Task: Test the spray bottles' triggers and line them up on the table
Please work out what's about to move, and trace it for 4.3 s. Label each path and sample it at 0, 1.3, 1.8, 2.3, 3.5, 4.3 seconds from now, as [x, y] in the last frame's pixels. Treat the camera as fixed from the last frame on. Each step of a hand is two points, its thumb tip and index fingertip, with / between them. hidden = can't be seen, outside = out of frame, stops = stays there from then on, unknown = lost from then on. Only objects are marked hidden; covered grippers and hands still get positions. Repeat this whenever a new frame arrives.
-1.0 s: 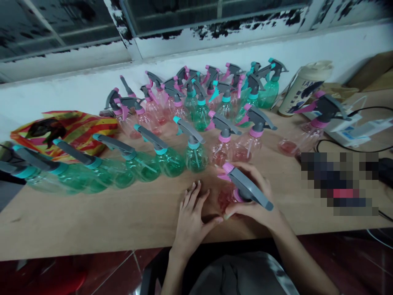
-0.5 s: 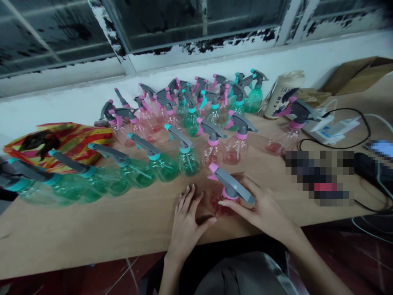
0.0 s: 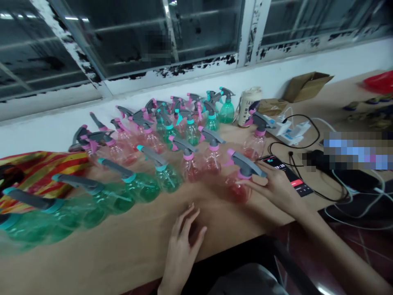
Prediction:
pink spray bottle: [241, 179] [236, 149] stops
pink spray bottle: [256, 140] [256, 140] [255, 136] [267, 175] [195, 212] [195, 211]
left hand: [200, 227]/[199, 211] [211, 212]/[212, 204] unknown
right hand: [241, 181]/[243, 175] [266, 141]/[267, 142] [256, 128]/[255, 129] [272, 169]/[270, 167] [180, 209]/[174, 201] [180, 206]/[182, 206]

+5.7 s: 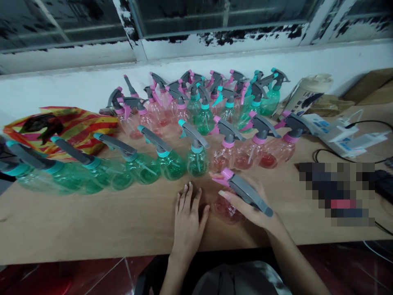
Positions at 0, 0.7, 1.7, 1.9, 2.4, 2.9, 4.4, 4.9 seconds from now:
right hand: [222, 194]/[217, 178] [221, 195]/[217, 180] [222, 195]/[215, 179] [222, 195]/[216, 176] [222, 190]/[221, 189] [221, 195]/[216, 174] [223, 194]/[218, 181] [223, 196]/[220, 174]

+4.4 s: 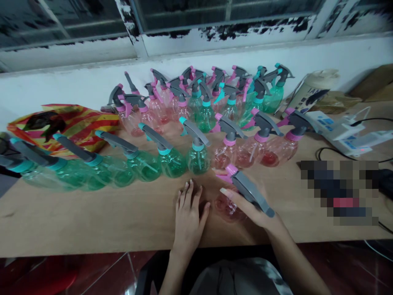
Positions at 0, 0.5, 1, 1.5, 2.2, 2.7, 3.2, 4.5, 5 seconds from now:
pink spray bottle: [233, 200] [233, 200] [232, 200] [233, 200] [242, 199] [351, 166] [323, 129] [314, 141] [314, 141]
left hand: [205, 202]/[202, 187] [205, 203]/[202, 187] [205, 203]/[202, 187] [217, 221]/[208, 191] [241, 218]/[227, 186] [259, 211]/[259, 187] [251, 203]/[252, 187] [79, 214]/[65, 201] [25, 199]/outside
right hand: [223, 191]/[218, 179] [223, 193]/[221, 172] [221, 189]/[219, 183] [220, 195]/[216, 178] [247, 204]/[249, 189] [358, 165]/[354, 159] [326, 121]/[322, 118] unknown

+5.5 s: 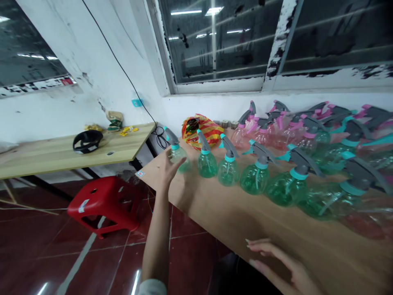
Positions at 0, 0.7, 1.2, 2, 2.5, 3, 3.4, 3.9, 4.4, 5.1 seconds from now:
green spray bottle: [178, 155] [378, 274] outside outside outside outside outside outside outside outside
left hand: [185, 157]/[175, 149] outside/[350, 239] outside [324, 237]/[318, 225] [323, 236]/[319, 226] [330, 248]/[324, 225] stops

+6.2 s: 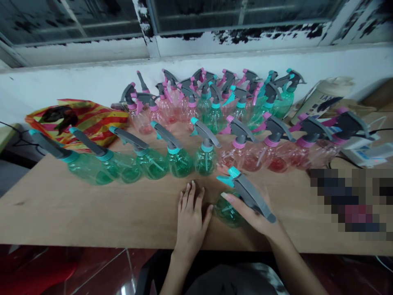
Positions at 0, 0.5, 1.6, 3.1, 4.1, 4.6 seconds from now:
green spray bottle: [234, 204] [234, 204] [234, 205] [235, 205] [26, 245] [44, 186]
green spray bottle: [84, 165] [84, 165] [84, 165] [84, 165] [84, 165] [84, 176]
left hand: [208, 205]/[204, 189] [208, 205]/[204, 189] [208, 205]/[204, 189] [220, 220]/[212, 194] [37, 257]/[26, 246] [47, 195]/[33, 182]
right hand: [224, 196]/[219, 176] [225, 195]/[217, 179] [225, 196]/[219, 178] [222, 200]/[220, 181] [51, 210]/[58, 182] [31, 167]/[58, 152]

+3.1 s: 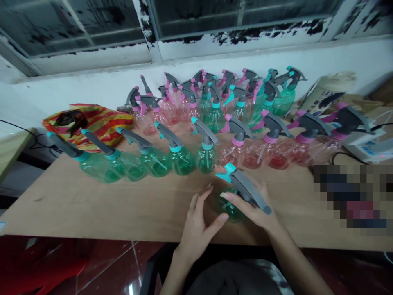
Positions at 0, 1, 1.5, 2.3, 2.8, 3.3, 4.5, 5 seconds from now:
green spray bottle: [234, 199] [49, 232] [61, 183] [64, 179] [64, 171] stops
green spray bottle: [93, 164] [93, 164] [94, 174] [55, 191] [169, 207] [227, 198] [246, 207] [245, 206]
left hand: [221, 214]/[212, 189] [57, 243]/[47, 235] [63, 191]/[51, 179] [65, 193]/[41, 175] [166, 243]/[150, 204] [235, 224]/[220, 190] [208, 205]/[212, 196] [211, 205]/[212, 192]
right hand: [221, 194]/[219, 176] [68, 202]/[74, 178] [49, 165]/[72, 152] outside/[29, 172] [149, 214]/[168, 201] [234, 202]/[238, 193] [238, 196]/[235, 192] [239, 197]/[235, 188]

